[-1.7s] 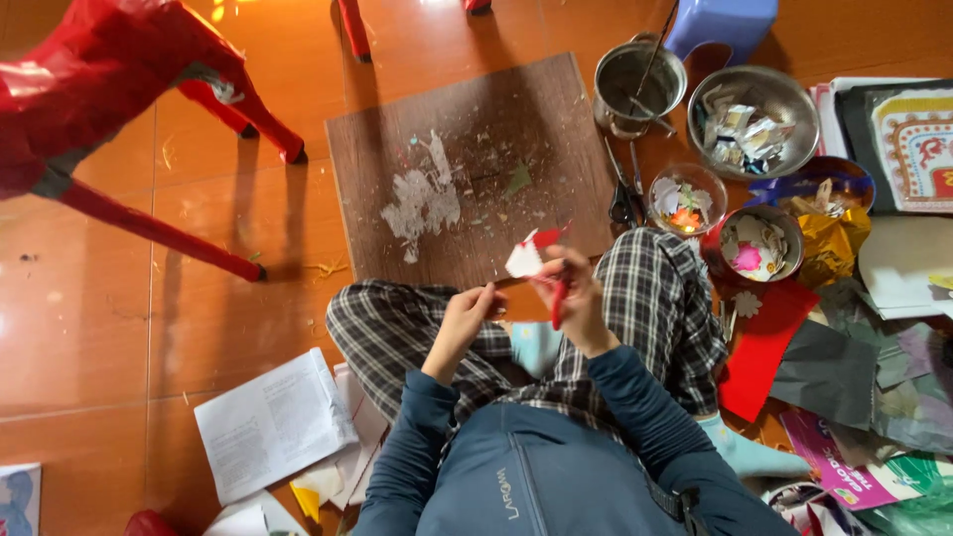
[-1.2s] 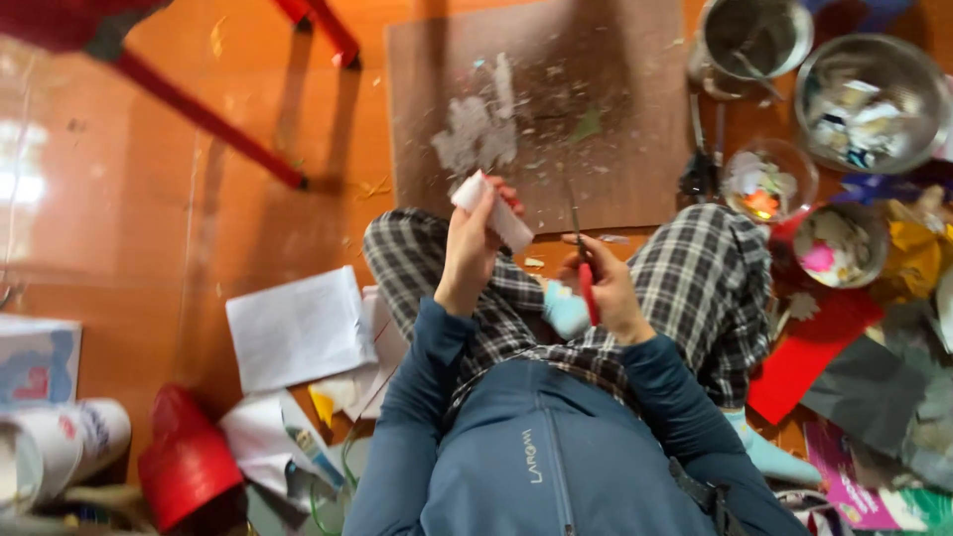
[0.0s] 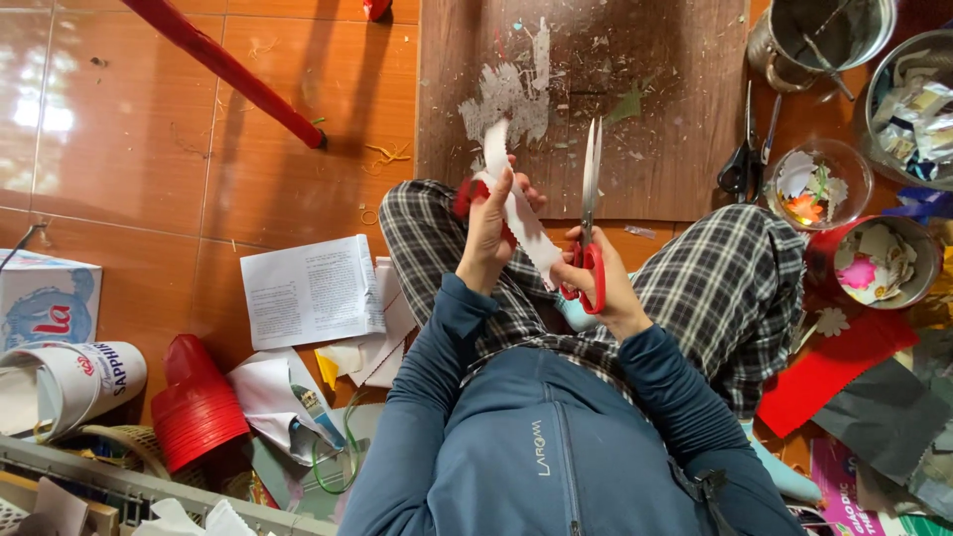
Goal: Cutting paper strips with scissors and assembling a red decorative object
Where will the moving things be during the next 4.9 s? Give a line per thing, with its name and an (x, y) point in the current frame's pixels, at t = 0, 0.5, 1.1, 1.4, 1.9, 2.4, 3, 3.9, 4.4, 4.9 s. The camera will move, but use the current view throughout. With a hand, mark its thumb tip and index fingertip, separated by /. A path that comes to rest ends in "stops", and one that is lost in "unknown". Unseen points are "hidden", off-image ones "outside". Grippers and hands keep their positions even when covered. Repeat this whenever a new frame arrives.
red-handled scissors: (588, 231) (583, 236) (567, 241) (610, 222) (597, 216) (573, 232) (541, 252) (541, 249) (545, 259) (543, 259)
red paper strip with pale pink back: (515, 208) (513, 220) (502, 228) (557, 221) (551, 211) (506, 149) (500, 159) (496, 155) (500, 185) (497, 184)
left hand: (508, 174)/(512, 163) (471, 178)/(480, 184) (499, 170)/(485, 161) (502, 182)/(470, 177) (546, 199)/(559, 189) (490, 126)/(505, 115) (480, 134)/(504, 124) (482, 137)/(500, 125) (474, 133)/(496, 123) (473, 136)/(498, 130)
right hand: (551, 263)/(571, 233) (544, 268)/(564, 238) (538, 278)/(551, 244) (568, 246)/(587, 221) (558, 242)/(582, 213) (559, 252)/(556, 231) (532, 280)/(528, 254) (531, 277)/(529, 265) stops

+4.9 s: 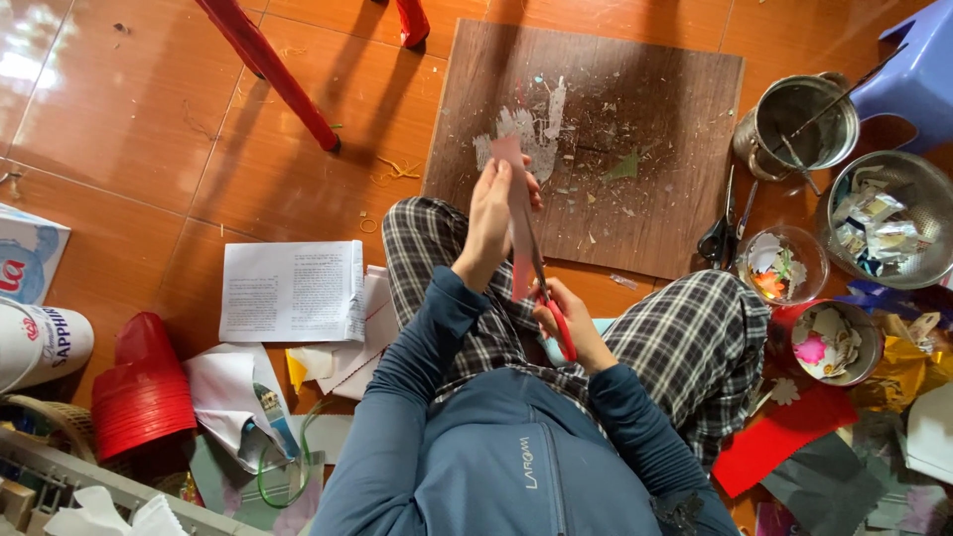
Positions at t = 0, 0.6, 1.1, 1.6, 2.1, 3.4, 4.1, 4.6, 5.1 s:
red-handled scissors: (543, 290) (545, 286) (554, 279) (554, 277) (576, 272) (544, 275) (551, 277) (556, 273) (559, 275)
red paper strip with pale pink back: (517, 211) (531, 209) (549, 235) (553, 226) (571, 211) (536, 186) (541, 180) (546, 172) (550, 196)
left hand: (502, 163)/(526, 162) (519, 178)/(523, 197) (542, 198)/(547, 217) (556, 214)/(556, 212) (557, 241)/(560, 233) (528, 145)/(547, 151) (537, 154)/(557, 158) (538, 146)/(558, 151) (527, 155)/(553, 164)
right hand: (529, 306)/(530, 294) (532, 301)/(532, 293) (538, 288)/(538, 280) (543, 276)/(548, 266) (564, 269)/(560, 266) (533, 297)/(530, 278) (533, 292)/(535, 273) (535, 288)/(546, 274) (534, 288)/(544, 278)

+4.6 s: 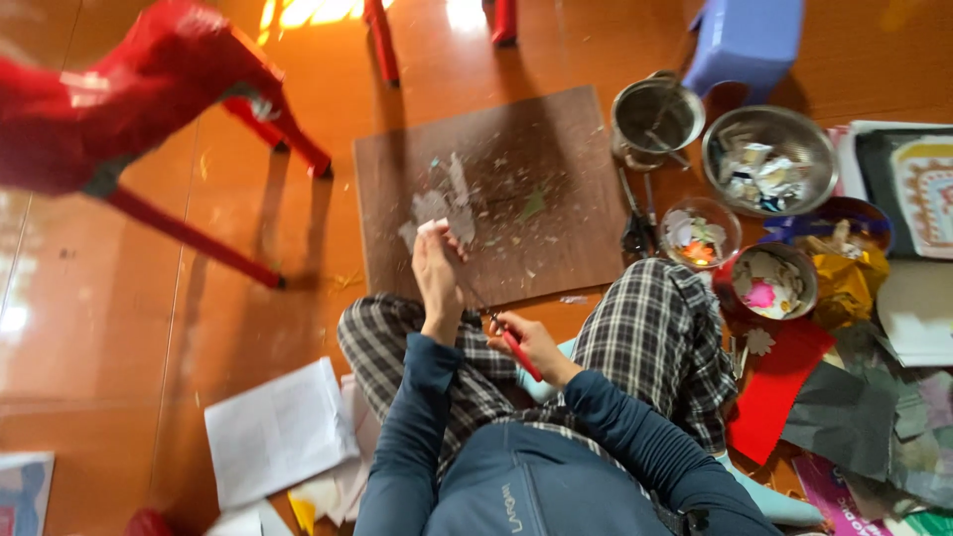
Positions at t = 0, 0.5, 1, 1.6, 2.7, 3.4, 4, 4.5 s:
red-handled scissors: (497, 325) (501, 325) (498, 330) (508, 341) (513, 332) (508, 325) (509, 324) (505, 307)
red paper strip with pale pink back: (445, 246) (458, 264) (453, 270) (459, 264) (473, 272) (476, 272) (483, 274) (496, 280)
left hand: (429, 228)/(449, 225) (424, 239)/(449, 237) (417, 230)/(441, 230) (424, 229)/(449, 226) (439, 236)/(458, 237) (458, 241)/(457, 244) (468, 242)/(465, 244) (486, 256)/(485, 260)
right hand: (483, 346)/(490, 329) (482, 346)/(489, 333) (486, 347)/(492, 339) (487, 352)/(489, 332) (489, 333)/(492, 323) (488, 339)/(491, 323) (495, 338)/(500, 327) (495, 326)/(498, 314)

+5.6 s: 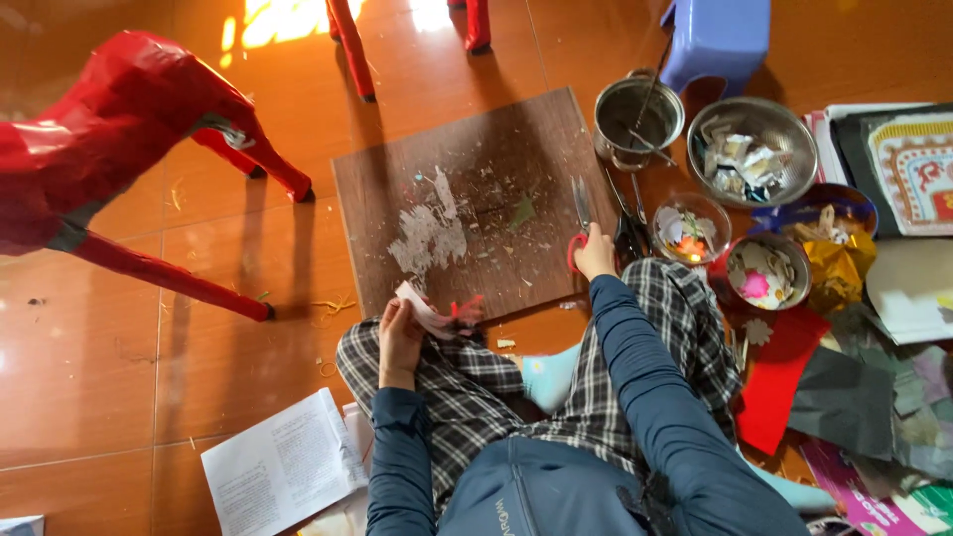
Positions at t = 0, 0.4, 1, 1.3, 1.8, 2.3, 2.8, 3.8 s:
red paper strip with pale pink back: (432, 316) (439, 310) (477, 338) (493, 310) (381, 309) (274, 335) (284, 396) (238, 452)
left hand: (399, 296)/(402, 297) (416, 290)/(416, 293) (485, 332)/(485, 317) (484, 349)/(492, 343) (401, 305)/(408, 288) (304, 341)/(314, 338) (320, 422)/(306, 423) (373, 421)/(363, 411)
right hand: (571, 243)/(581, 227) (541, 244)/(544, 232) (485, 301)/(483, 295) (523, 264)/(523, 259) (539, 284)/(534, 276) (536, 278)/(531, 273) (534, 284)/(529, 280) (549, 229)/(550, 230)

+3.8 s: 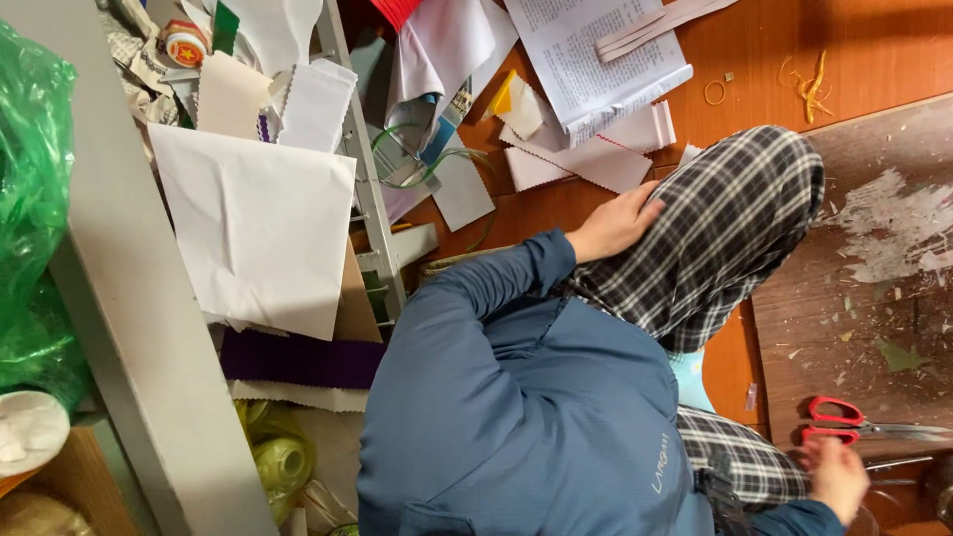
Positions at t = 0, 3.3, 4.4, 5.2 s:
cream and yellow paper strip: hidden outside (735, 318) (794, 337)
cream and yellow paper strip: hidden outside (729, 311) (747, 282)
left hand: (653, 203)/(660, 184) outside (783, 283)/(781, 282) (782, 282)/(770, 278)

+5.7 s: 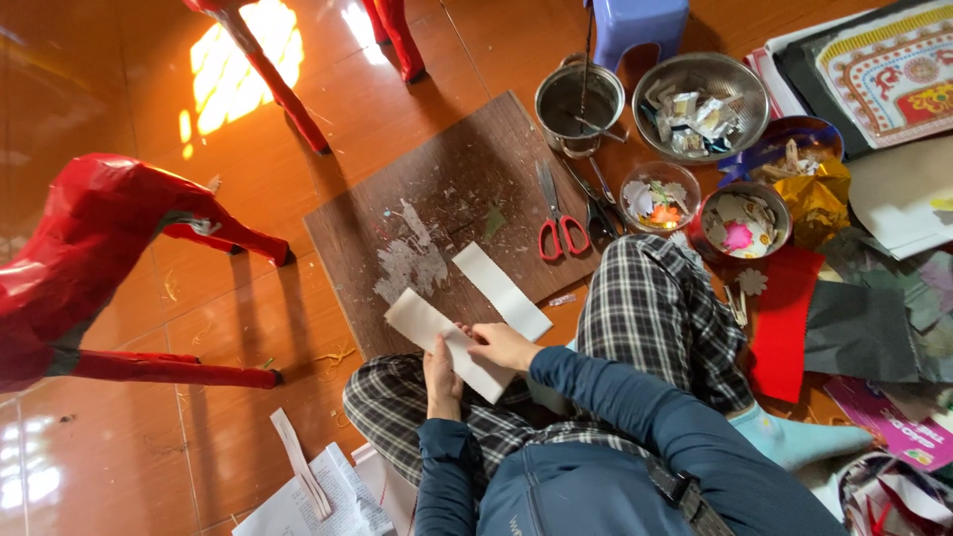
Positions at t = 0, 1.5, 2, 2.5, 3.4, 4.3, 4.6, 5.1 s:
cream and yellow paper strip: (502, 292) (511, 281) (530, 279) (517, 283) (511, 293) (508, 358) (524, 374) (516, 321)
cream and yellow paper strip: (450, 345) (345, 428) outside outside hidden hidden hidden hidden
left hand: (437, 324)/(441, 328) (339, 425)/(326, 418) outside outside (432, 400)/(424, 393) (511, 344)/(505, 328) (530, 375)/(530, 348) (467, 363)/(463, 363)
right hand: (462, 351)/(477, 346) (522, 277)/(522, 270) (541, 268)/(538, 269) (529, 277)/(541, 271) (538, 329)/(544, 285) (535, 336)/(519, 323) (542, 325)/(546, 323) (571, 277)/(577, 282)

